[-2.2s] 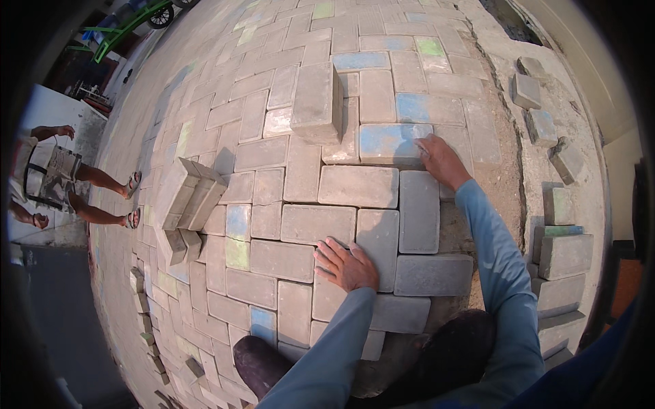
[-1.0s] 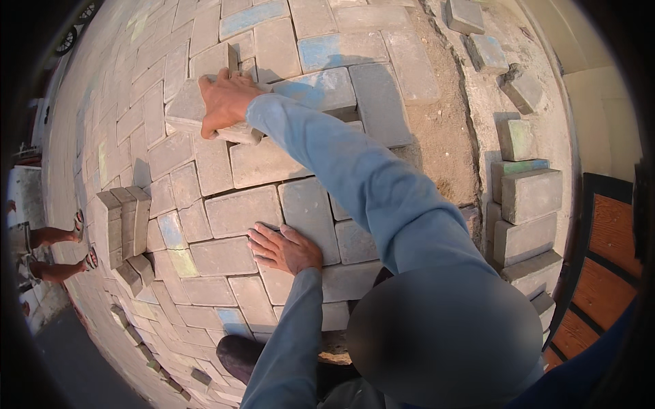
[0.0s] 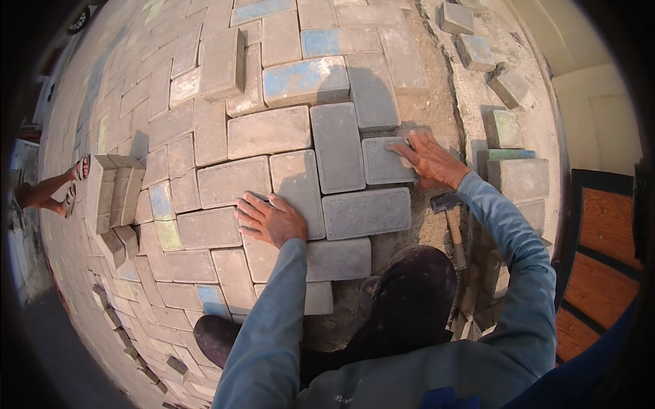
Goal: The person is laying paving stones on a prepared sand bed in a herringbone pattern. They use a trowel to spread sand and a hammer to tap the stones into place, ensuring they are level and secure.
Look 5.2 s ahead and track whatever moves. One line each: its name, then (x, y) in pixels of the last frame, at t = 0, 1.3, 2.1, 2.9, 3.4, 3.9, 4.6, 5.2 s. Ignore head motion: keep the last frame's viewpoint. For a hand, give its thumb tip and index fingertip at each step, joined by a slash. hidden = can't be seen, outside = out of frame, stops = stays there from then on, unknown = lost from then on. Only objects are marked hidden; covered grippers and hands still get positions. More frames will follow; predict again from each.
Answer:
grey paving stone: (395, 161) (409, 160) stops
grey paving stone: (222, 63) (222, 63) (222, 63) (224, 58) (221, 104) (272, 99) (451, 128) (448, 89)
left hand: (271, 196)/(244, 194) (274, 197)/(245, 195) (280, 204)/(249, 200) (285, 207)/(252, 203) (281, 208)/(250, 205) (274, 203)/(246, 198) unknown
right hand: (419, 180)/(390, 144) (374, 115)/(377, 94) (293, 69)/(302, 65) (225, 56)/(248, 36) (224, 126)/(201, 94) (296, 134)/(268, 76) (454, 161)/(451, 98) (466, 118)/(443, 63)

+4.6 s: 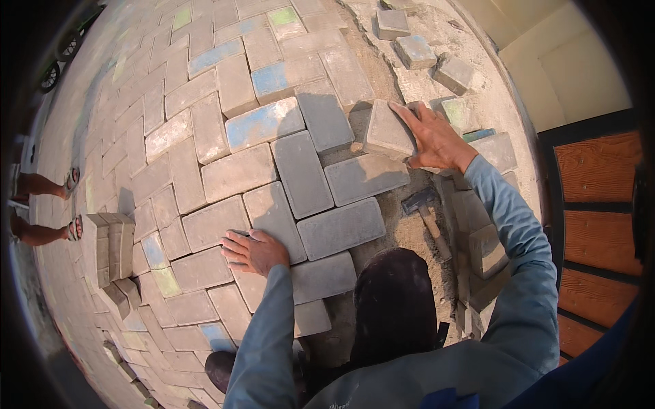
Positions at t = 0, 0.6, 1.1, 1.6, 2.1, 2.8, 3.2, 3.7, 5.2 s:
grey paving stone: (396, 131) (390, 96) (382, 117) (382, 122) (379, 125) (401, 79) (458, 49) (411, 20) (411, 20)
right hand: (411, 161)/(394, 103) (416, 118)/(381, 72) (408, 133)/(368, 96) (399, 135)/(362, 106) (381, 131)/(359, 106) (426, 105)/(407, 54) (462, 62)/(465, 31) (309, 89)/(310, 80) (234, 124)/(238, 119)

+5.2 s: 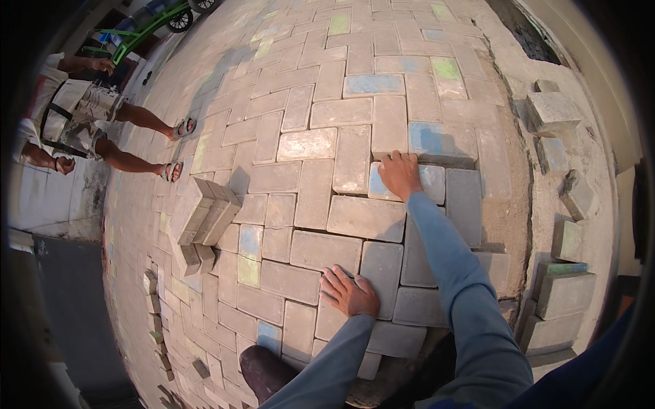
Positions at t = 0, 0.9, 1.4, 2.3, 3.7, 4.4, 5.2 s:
right hand: (380, 164)/(385, 161) (345, 138)/(355, 133) (343, 141)/(351, 134) (345, 143)/(351, 133) (311, 173)/(317, 159) (317, 139)/(323, 135) (321, 135)/(324, 133)

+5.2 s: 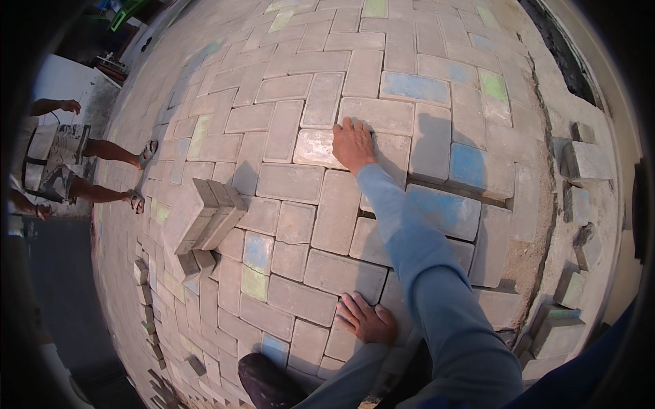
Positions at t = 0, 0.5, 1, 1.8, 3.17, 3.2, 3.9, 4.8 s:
left hand: (382, 306)/(354, 294) (384, 303)/(356, 293) (384, 303)/(357, 291) (378, 307)/(351, 294) (273, 376)/(259, 365) (269, 380)/(256, 369) (270, 391)/(258, 376) (230, 399)/(217, 385)
right hand: (343, 136)/(345, 133) (372, 148)/(385, 141) (375, 145)/(384, 132) (384, 271)/(378, 257) (430, 219)/(431, 211) (428, 224)/(429, 216) (294, 261)/(291, 236) (392, 222)/(386, 205)

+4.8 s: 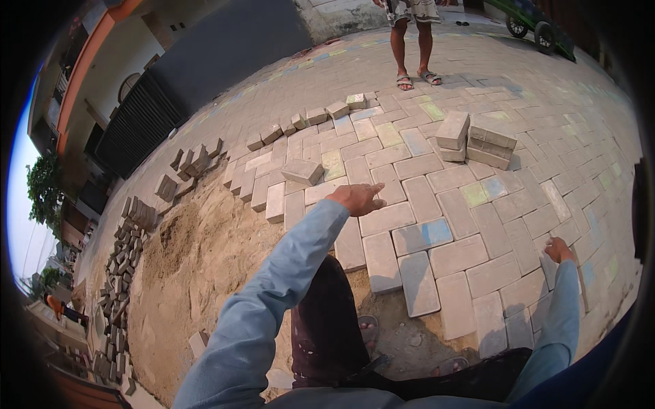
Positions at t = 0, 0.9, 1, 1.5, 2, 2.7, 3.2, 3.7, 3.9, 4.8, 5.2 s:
left hand: (376, 209)/(371, 194) (387, 238)/(384, 218) (389, 238)/(385, 219) (376, 217)/(367, 201) (377, 219)/(368, 205) (376, 219)/(367, 203) (378, 221)/(369, 206) (389, 225)/(380, 208) (400, 227)/(392, 209) stops
right hand: (547, 252)/(549, 245) (494, 212)/(496, 207) (488, 207)/(490, 202) (521, 236)/(523, 231) (529, 252)/(530, 249) (531, 246)/(532, 243) (573, 245)/(581, 232) (570, 284)/(571, 284) (573, 292)/(575, 292) (550, 274)/(551, 272) (548, 273)/(549, 271)

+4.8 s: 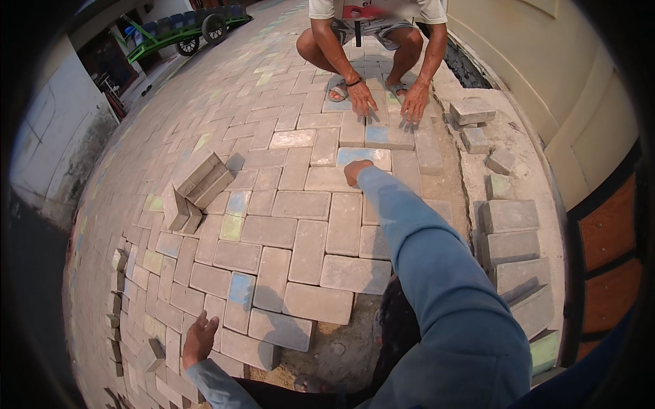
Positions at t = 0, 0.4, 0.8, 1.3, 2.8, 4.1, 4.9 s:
left hand: (215, 320)/(202, 312) (213, 323)/(200, 316) (212, 324)/(199, 317) (212, 324)/(200, 316) (215, 323)/(201, 315) (299, 272)/(282, 264) (283, 256)/(263, 256)
right hand: (355, 181)/(355, 178) (352, 184)/(352, 180) (347, 185)/(346, 181) (346, 187)/(345, 182) (345, 188)/(344, 184) (357, 167)/(356, 158) (437, 331)/(438, 320)

